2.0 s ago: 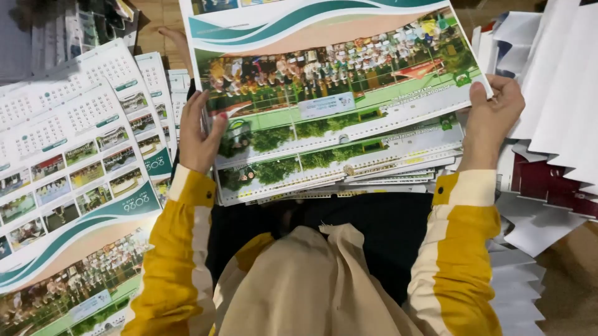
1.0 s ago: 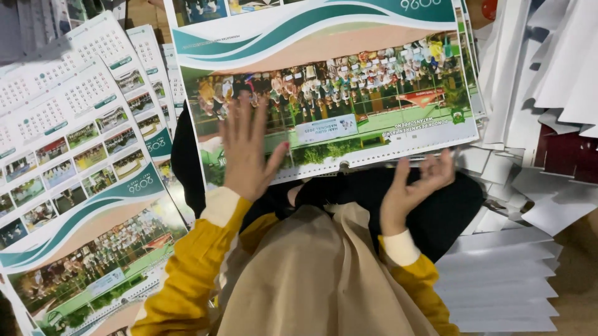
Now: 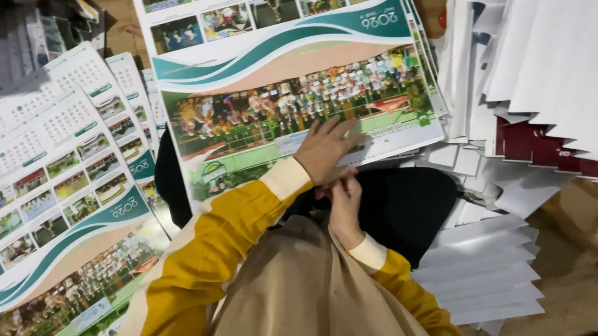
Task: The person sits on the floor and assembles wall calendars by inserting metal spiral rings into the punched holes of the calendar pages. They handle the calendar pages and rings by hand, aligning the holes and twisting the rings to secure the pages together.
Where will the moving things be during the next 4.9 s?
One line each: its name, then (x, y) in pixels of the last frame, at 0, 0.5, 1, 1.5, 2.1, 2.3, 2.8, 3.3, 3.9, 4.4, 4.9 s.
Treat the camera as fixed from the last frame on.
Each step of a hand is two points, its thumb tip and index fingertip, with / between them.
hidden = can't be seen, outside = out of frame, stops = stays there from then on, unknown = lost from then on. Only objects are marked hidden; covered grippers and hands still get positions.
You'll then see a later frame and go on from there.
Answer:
set of 2026 calendar pages: (290, 75) (290, 85) (291, 85) (287, 81) (290, 83) (288, 83) (284, 73) (290, 81) (289, 69) (291, 68) (295, 64)
left hand: (354, 173)/(362, 138) (329, 180)/(345, 135) (326, 178)/(341, 136) (333, 149)/(335, 141) (334, 164)/(347, 151) (332, 178)/(346, 150) (334, 166)/(346, 149) (336, 152)/(353, 142) (340, 165)/(342, 156) (339, 164)/(343, 156) (339, 142)/(340, 138)
right hand: (332, 173)/(328, 176) (333, 175)/(329, 171) (337, 173)/(329, 174) (338, 173)/(333, 175) (344, 169)/(341, 163) (344, 169)/(340, 163) (342, 171)/(337, 170) (347, 168)/(340, 170) (346, 172)/(339, 175) (350, 170)/(339, 181) (407, 154)/(385, 147)

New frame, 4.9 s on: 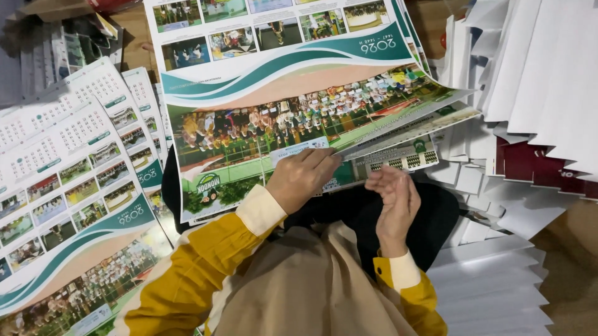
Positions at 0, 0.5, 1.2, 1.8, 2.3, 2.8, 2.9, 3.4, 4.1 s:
set of 2026 calendar pages: (294, 89) (286, 85) (290, 68) (304, 31) outside (301, 25) (283, 53) (296, 32) (278, 54)
left hand: (336, 163)/(336, 159) (324, 205)/(333, 202) (184, 159)/(172, 155) (168, 96)/(151, 62) (167, 48)/(146, 33) (174, 114)/(165, 99) (183, 133)/(173, 121) (314, 124)/(276, 47) (296, 102)/(325, 80)
right hand: (403, 176)/(383, 168) (438, 117)/(410, 112) (409, 112)/(422, 92) (431, 65)/(427, 61) (389, 69)/(395, 65) (425, 78)/(437, 55) (408, 96)/(430, 79) (431, 86)/(437, 30) (452, 123)/(448, 128)

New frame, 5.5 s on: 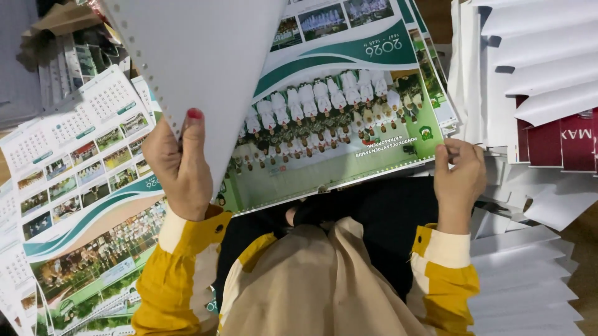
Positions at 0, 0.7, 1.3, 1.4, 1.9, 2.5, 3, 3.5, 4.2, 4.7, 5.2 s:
set of 2026 calendar pages: (210, 79) (202, 80) (218, 86) (259, 88) (278, 86) (156, 76) (268, 114) (271, 110) outside (286, 24) (275, 73)
left hand: (194, 115)/(198, 144) (182, 114)/(198, 139) (197, 121)/(218, 128) (240, 127)/(249, 138) (309, 162)/(290, 126) (151, 107)/(164, 133) (313, 256)/(329, 217) (176, 166)/(167, 164) unknown
right hand: (444, 148)/(446, 143) (410, 157)/(413, 151) (390, 142)/(386, 135) (365, 146)/(353, 147) (289, 124)/(292, 101) (397, 127)/(369, 116) (411, 127)/(403, 120) (398, 125)/(403, 113) outside (406, 42)/(450, 19) (383, 97)/(403, 68)

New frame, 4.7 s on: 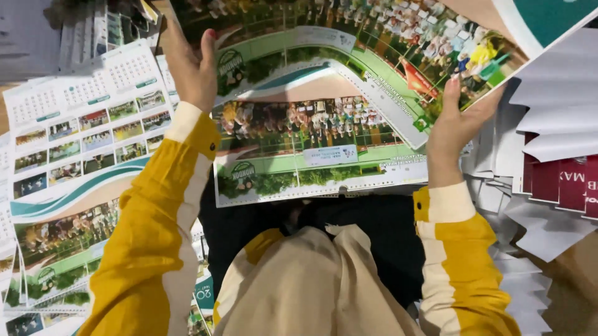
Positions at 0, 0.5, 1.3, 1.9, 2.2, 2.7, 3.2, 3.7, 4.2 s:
set of 2026 calendar pages: (350, 42) (320, 83) (316, 92) (313, 100) stops
left hand: (204, 31)/(173, 4) (215, 131)/(192, 109) (206, 195)/(187, 152) (206, 196)/(189, 155) (208, 199)/(192, 159) (205, 195)/(191, 157) stops
right hand: (453, 78)/(498, 66) (416, 123)/(437, 100) (436, 176)/(446, 157) (421, 193)/(440, 164) (422, 190)/(444, 169) (436, 182)/(446, 178) (434, 186)/(444, 185) (431, 189)/(442, 182) (430, 190)/(441, 182)

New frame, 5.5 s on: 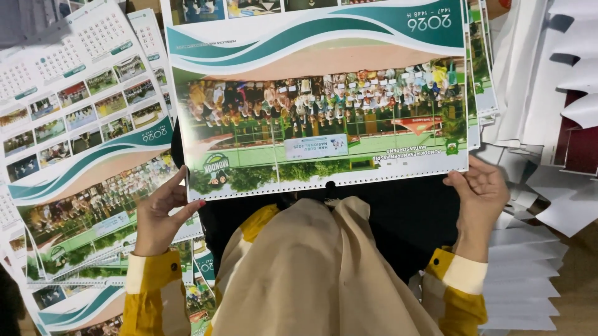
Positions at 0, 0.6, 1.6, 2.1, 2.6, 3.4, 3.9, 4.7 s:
set of 2026 calendar pages: (320, 79) (324, 83) (325, 77) (313, 67) (311, 80) stops
left hand: (200, 205)/(182, 170) (218, 192)/(208, 165) (195, 196)/(173, 169) (186, 195)/(161, 166) (322, 207)/(330, 203) (368, 232)/(379, 224) (364, 202)/(366, 189) (356, 186)/(358, 187)
right hand: (449, 171)/(469, 158) (456, 152)/(460, 147) (456, 165)/(463, 158) (465, 167)/(485, 152) (563, 273)/(556, 269) (574, 270)/(572, 261) (398, 195)/(407, 187) (414, 180)/(411, 180)

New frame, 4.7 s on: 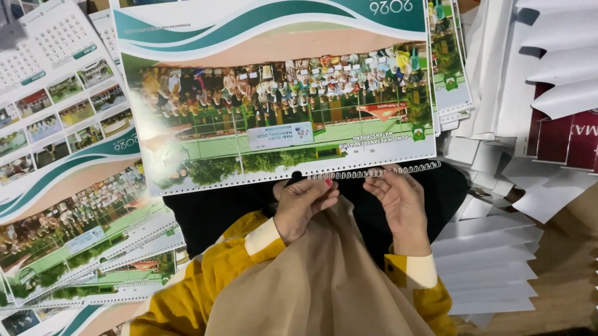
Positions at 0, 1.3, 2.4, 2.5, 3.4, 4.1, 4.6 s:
set of 2026 calendar pages: (278, 77) (279, 78) (282, 80) (280, 79) (278, 80) (311, 99) (289, 90)
metal spiral binding ring: (374, 173) (371, 167) (370, 169) (370, 166) (367, 168) (403, 173) (406, 154)
left hand: (329, 181)/(332, 183) (325, 171)/(327, 175) (327, 170)/(320, 184) (327, 168)/(322, 182) (320, 173)/(315, 181) (352, 177)/(351, 188) (339, 187)/(345, 184)
right hand: (387, 173)/(384, 174) (390, 161)/(387, 172) (386, 164)/(386, 162) (385, 162)/(385, 159) (412, 160)/(411, 151) (449, 173)/(441, 171) (492, 286)/(486, 285)

